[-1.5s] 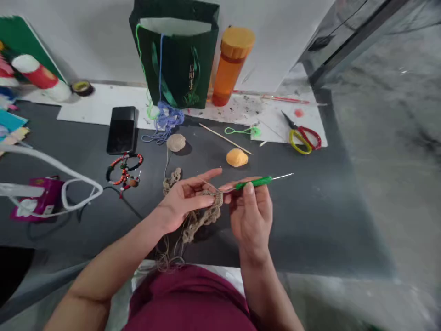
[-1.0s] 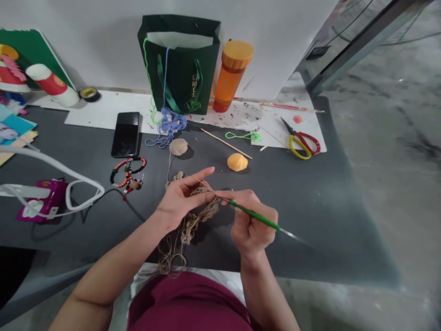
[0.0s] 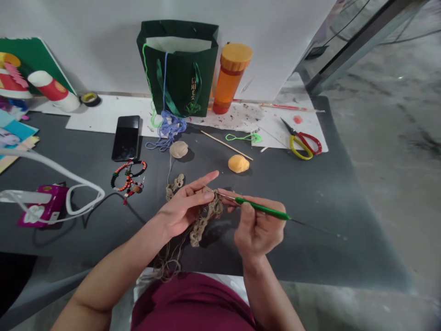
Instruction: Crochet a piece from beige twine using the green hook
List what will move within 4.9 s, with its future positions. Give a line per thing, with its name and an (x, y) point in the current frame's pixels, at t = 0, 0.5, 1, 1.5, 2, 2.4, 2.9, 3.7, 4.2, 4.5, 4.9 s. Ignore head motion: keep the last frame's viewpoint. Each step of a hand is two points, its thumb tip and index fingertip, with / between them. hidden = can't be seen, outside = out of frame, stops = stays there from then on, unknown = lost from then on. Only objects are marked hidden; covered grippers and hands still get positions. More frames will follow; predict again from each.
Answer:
green crochet hook: (261, 209) (251, 200) (252, 197) (233, 217) (261, 202) (253, 190) (255, 191) (241, 189) (243, 186) (250, 184) (272, 183)
beige twine crochet piece: (207, 214) (211, 217) (205, 216) (204, 216) (205, 218) (199, 219) (199, 223) (216, 219) (224, 219) (232, 222) (243, 216)
left hand: (215, 194)/(218, 174) (223, 204)/(226, 179) (222, 201)/(218, 175) (220, 197)/(212, 170) (218, 202)/(221, 175) (215, 209)/(228, 187) (212, 214)/(234, 189) (225, 205)/(222, 176) (217, 203)/(222, 201) (190, 171)/(197, 172) (197, 180)/(205, 177)
right hand: (240, 203)/(236, 195) (232, 198)/(232, 196) (236, 194)/(235, 194) (218, 205)/(216, 203) (244, 199)/(244, 202) (245, 190)/(239, 195) (249, 191)/(241, 197) (233, 187)/(229, 190) (239, 186)/(235, 190) (250, 183)/(246, 186) (274, 179)/(267, 186)

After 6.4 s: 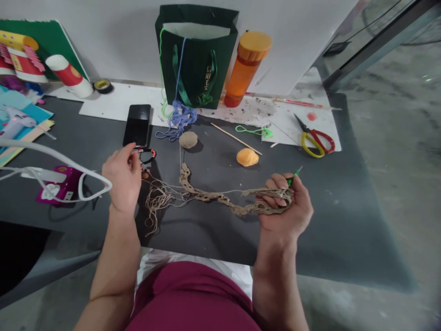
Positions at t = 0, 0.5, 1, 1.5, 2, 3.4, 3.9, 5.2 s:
green crochet hook: (291, 180) (266, 177) (260, 175) (264, 180) (266, 176) (269, 183) (248, 201) (259, 195)
beige twine crochet piece: (254, 205) (247, 207) (242, 206) (238, 204) (238, 204) (235, 203) (227, 206) (229, 204)
left hand: (137, 154)/(139, 146) (229, 201)/(230, 199) (171, 139)/(200, 155) (236, 193)/(232, 155) (232, 192)/(232, 163) (233, 189)/(232, 163) (233, 188)/(228, 159) (231, 186)/(218, 156)
right hand: (294, 176)/(288, 180) (264, 172)/(259, 179) (257, 174)/(252, 177) (252, 177)/(249, 181) (254, 176)/(251, 179) (255, 180)/(253, 184) (230, 191)/(234, 187) (239, 188)/(242, 187)

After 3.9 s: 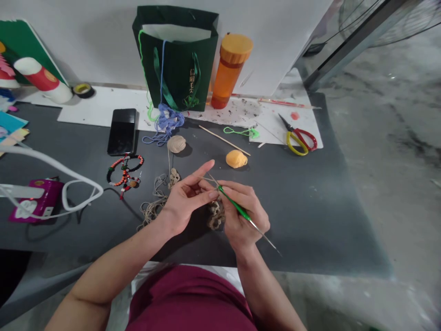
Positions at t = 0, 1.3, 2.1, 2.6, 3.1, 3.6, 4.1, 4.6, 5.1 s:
green crochet hook: (236, 206) (247, 199) (256, 186) (236, 210) (252, 185) (264, 199) (256, 202) (252, 191) (239, 210)
left hand: (221, 194)/(215, 163) (219, 192)/(207, 160) (214, 198)/(223, 170) (224, 197)/(205, 153) (216, 191)/(217, 166) (216, 188)/(213, 163) (215, 188)/(217, 167) (221, 199)/(222, 169) (222, 194)/(216, 166)
right hand: (219, 196)/(222, 193) (228, 193)/(230, 193) (247, 186)/(240, 187) (219, 198)/(221, 197) (241, 184)/(238, 186) (246, 195)/(245, 192) (232, 195)/(231, 190) (238, 188)/(239, 189) (221, 198)/(222, 194)

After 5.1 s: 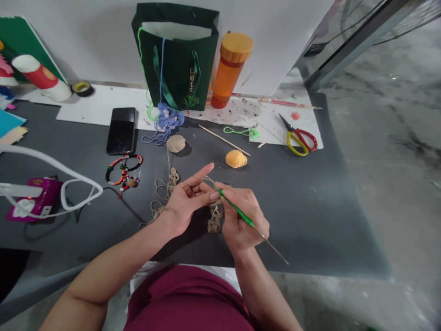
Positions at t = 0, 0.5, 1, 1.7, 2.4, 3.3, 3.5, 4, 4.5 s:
green crochet hook: (238, 211) (259, 199) (245, 201) (262, 192) (253, 197) (260, 196) (259, 188) (242, 199) (249, 190)
beige twine crochet piece: (214, 216) (217, 209) (216, 210) (218, 208) (222, 209) (219, 210) (218, 208) (218, 214) (224, 210)
left hand: (221, 195)/(215, 166) (218, 194)/(213, 161) (219, 193)/(215, 163) (215, 193)/(217, 164) (220, 196)/(218, 168) (217, 192)/(206, 161) (216, 193)/(213, 162) (218, 193)/(201, 153) (221, 197)/(216, 163)
right hand: (220, 198)/(221, 195) (238, 195)/(240, 192) (229, 195)/(233, 196) (251, 192)/(243, 191) (236, 193)/(234, 193) (242, 194)/(243, 192) (249, 187)/(243, 189) (221, 196)/(224, 190) (232, 188)/(236, 189)

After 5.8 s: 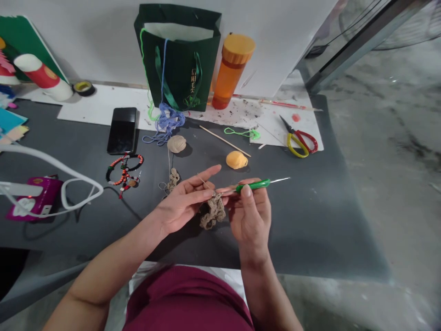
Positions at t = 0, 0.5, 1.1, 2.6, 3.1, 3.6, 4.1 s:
green crochet hook: (254, 186) (244, 198) (262, 200) (262, 193) (246, 191) (215, 172) (169, 161)
beige twine crochet piece: (213, 211) (217, 213) (218, 208) (215, 210) (219, 211) (191, 206) (167, 205)
left hand: (216, 191)/(219, 169) (220, 193)/(216, 166) (218, 194)/(212, 161) (217, 191)/(217, 171) (222, 196)/(219, 169) (199, 173)/(204, 153) (160, 156)/(153, 137)
right hand: (242, 185)/(237, 186) (224, 194)/(224, 192) (242, 195)/(241, 193) (248, 191)/(244, 188) (233, 189)/(230, 190) (201, 196)/(195, 178) (211, 194)/(206, 198)

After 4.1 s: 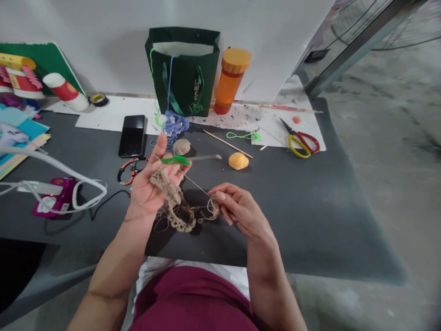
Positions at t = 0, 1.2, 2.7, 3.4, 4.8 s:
green crochet hook: (176, 160) (169, 149) (246, 168) (243, 166) (240, 170)
beige twine crochet piece: (174, 200) (165, 192) (201, 196) (203, 199) (207, 197)
left hand: (168, 155)/(162, 139) (163, 150)/(160, 135) (217, 175)/(205, 139) (210, 176)/(206, 151) (212, 179)/(210, 159)
right hand: (215, 191)/(210, 196) (173, 196)/(177, 170) (223, 166)/(222, 167) (224, 166)/(226, 169) (225, 169)/(223, 172)

